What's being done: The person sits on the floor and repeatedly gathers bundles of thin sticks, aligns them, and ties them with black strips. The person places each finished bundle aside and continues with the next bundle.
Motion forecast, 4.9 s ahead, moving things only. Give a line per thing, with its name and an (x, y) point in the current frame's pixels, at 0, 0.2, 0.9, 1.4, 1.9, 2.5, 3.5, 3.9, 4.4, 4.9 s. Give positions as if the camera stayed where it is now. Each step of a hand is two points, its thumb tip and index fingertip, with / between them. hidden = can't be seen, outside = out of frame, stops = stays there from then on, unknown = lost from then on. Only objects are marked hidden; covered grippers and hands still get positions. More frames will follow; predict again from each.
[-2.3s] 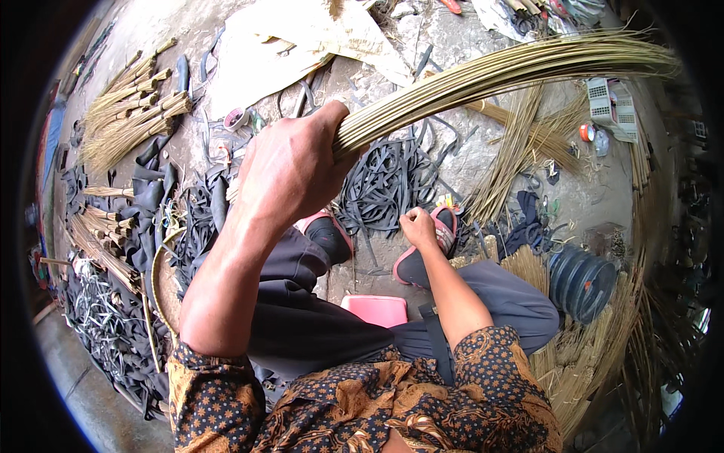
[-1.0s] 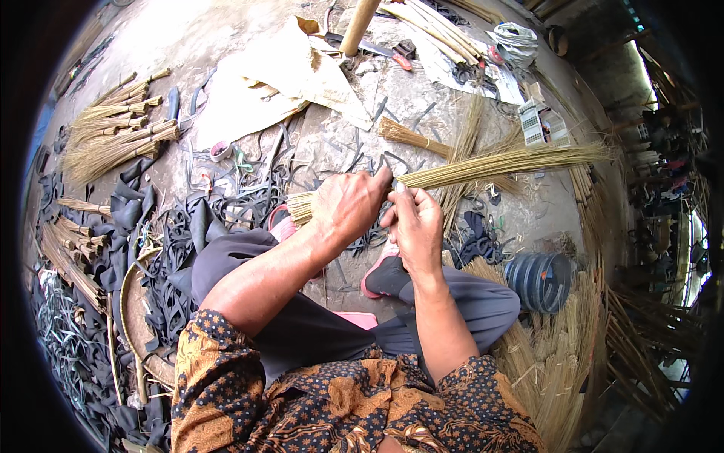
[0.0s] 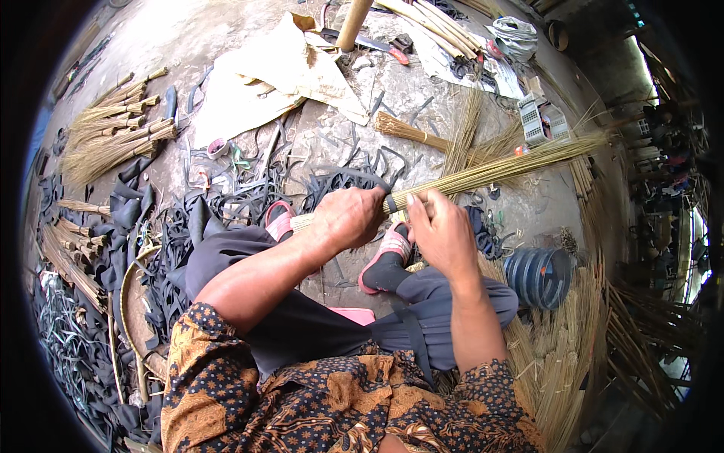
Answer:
bundle of thin sticks: (458, 182) (456, 185) (443, 162) (485, 158) (511, 149) (480, 143) (485, 179) (469, 187) (457, 134) (452, 101)
black rubber strip: (390, 204) (381, 192) (378, 190) (401, 195) (403, 192) (390, 190) (399, 194) (390, 200) (396, 183) (398, 163)
left hand: (383, 214)/(374, 205) (372, 213)/(365, 211) (368, 194)/(364, 178) (400, 219)/(391, 207) (399, 220)/(387, 195) (383, 187)/(363, 176) (401, 216)/(386, 202) (389, 218)/(378, 200) (401, 189)/(396, 186) (403, 167)/(400, 167)
right hand: (409, 203)/(414, 199) (379, 186)/(381, 188) (389, 207)/(383, 214) (411, 209)/(401, 196) (410, 202)/(400, 196) (407, 222)/(403, 241) (421, 204)/(427, 173) (395, 208)/(405, 206) (404, 202)/(414, 204) (404, 182)/(417, 177)

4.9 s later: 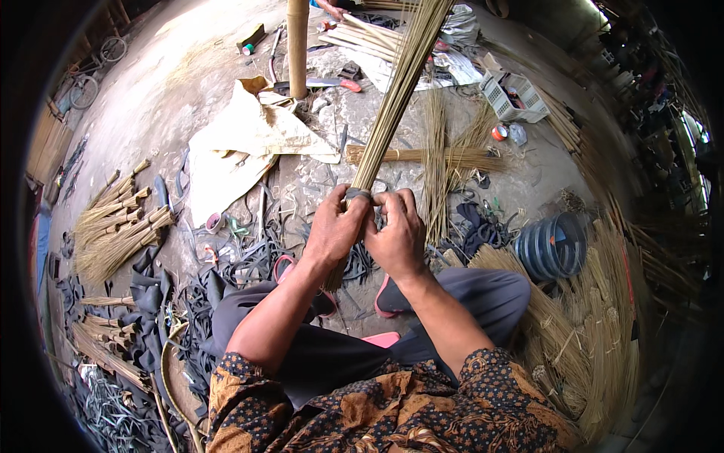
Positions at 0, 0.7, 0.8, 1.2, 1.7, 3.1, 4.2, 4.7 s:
bundle of thin sticks: (387, 119) (355, 111) (321, 103) (314, 115) (339, 168) (209, 166) hidden hidden
black rubber strip: (359, 195) (363, 224) (364, 229) (387, 237) (370, 274) hidden hidden hidden
left hand: (363, 196)/(364, 197) (385, 191)/(377, 167) (370, 167)/(368, 174) (373, 132)/(364, 163) (382, 204)/(369, 217) (297, 207)/(295, 217) (298, 150)/(293, 150) (321, 167)/(312, 170)
right hand: (370, 210)/(378, 201) (354, 256)/(365, 235) (347, 266)/(363, 256) (375, 261)/(388, 260) (379, 290)/(389, 251) (398, 274)/(399, 252) (559, 309)/(559, 303) outside

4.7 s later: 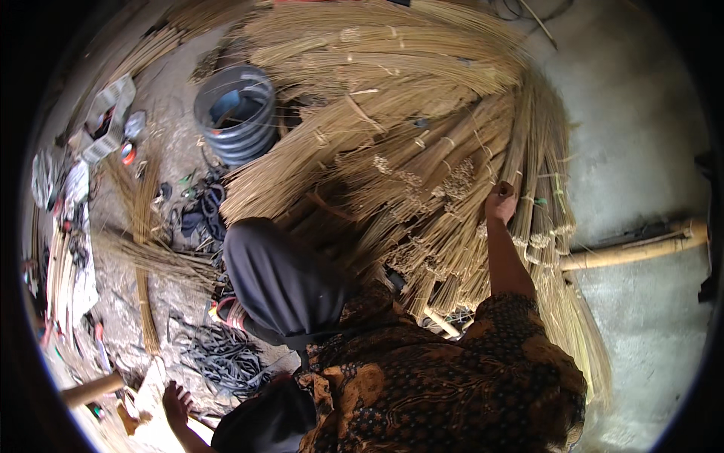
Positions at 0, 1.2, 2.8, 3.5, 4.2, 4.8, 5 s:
bundle of thin sticks: (517, 153) (509, 152) (76, 234) (110, 340) (180, 350) (201, 342) (200, 341)
left hand: (169, 382)/(175, 382) (173, 397)/(176, 392) (190, 355)/(136, 312) (198, 421)/(186, 419) (228, 345)/(233, 345) (244, 342)/(245, 336) (244, 343)/(243, 337)
right hand: (496, 185)/(501, 183) (492, 167)/(487, 169) (128, 325)/(114, 292) (308, 93)/(305, 104) (188, 301)/(194, 301) (237, 343)/(244, 341) (236, 341)/(242, 340)

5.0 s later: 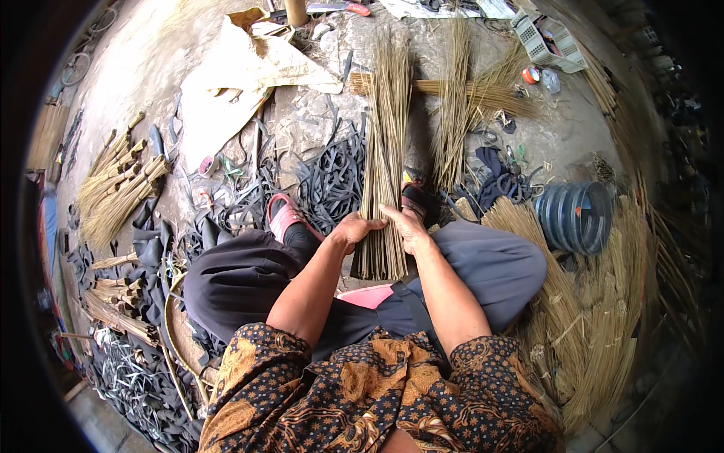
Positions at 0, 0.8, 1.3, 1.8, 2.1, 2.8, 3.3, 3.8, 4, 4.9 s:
bundle of thin sticks: (385, 162) (385, 160) (385, 160) (385, 160) (375, 164) (336, 116) (465, 138) (430, 137) (369, 137) (479, 146)
smaller bunch of thin sticks: hidden hidden hidden hidden (398, 167) (502, 132) (494, 160) stops
left hand: (387, 221)/(387, 216) (382, 223)/(384, 221) (383, 224)/(385, 223) (381, 224)/(384, 221) (379, 221)/(382, 224) (366, 184)/(358, 193) (425, 236)/(418, 230) (391, 228)/(392, 208) (377, 228)/(376, 216) (407, 264)/(406, 249)
right hand: (384, 207)/(378, 209) (382, 212)/(381, 211) (382, 213)/(380, 214) (382, 211)/(379, 212) (388, 211)/(384, 215) (498, 188)/(503, 189) (489, 130)/(473, 112) (368, 197)/(365, 186) (342, 205)/(344, 202) (416, 191)/(408, 185)

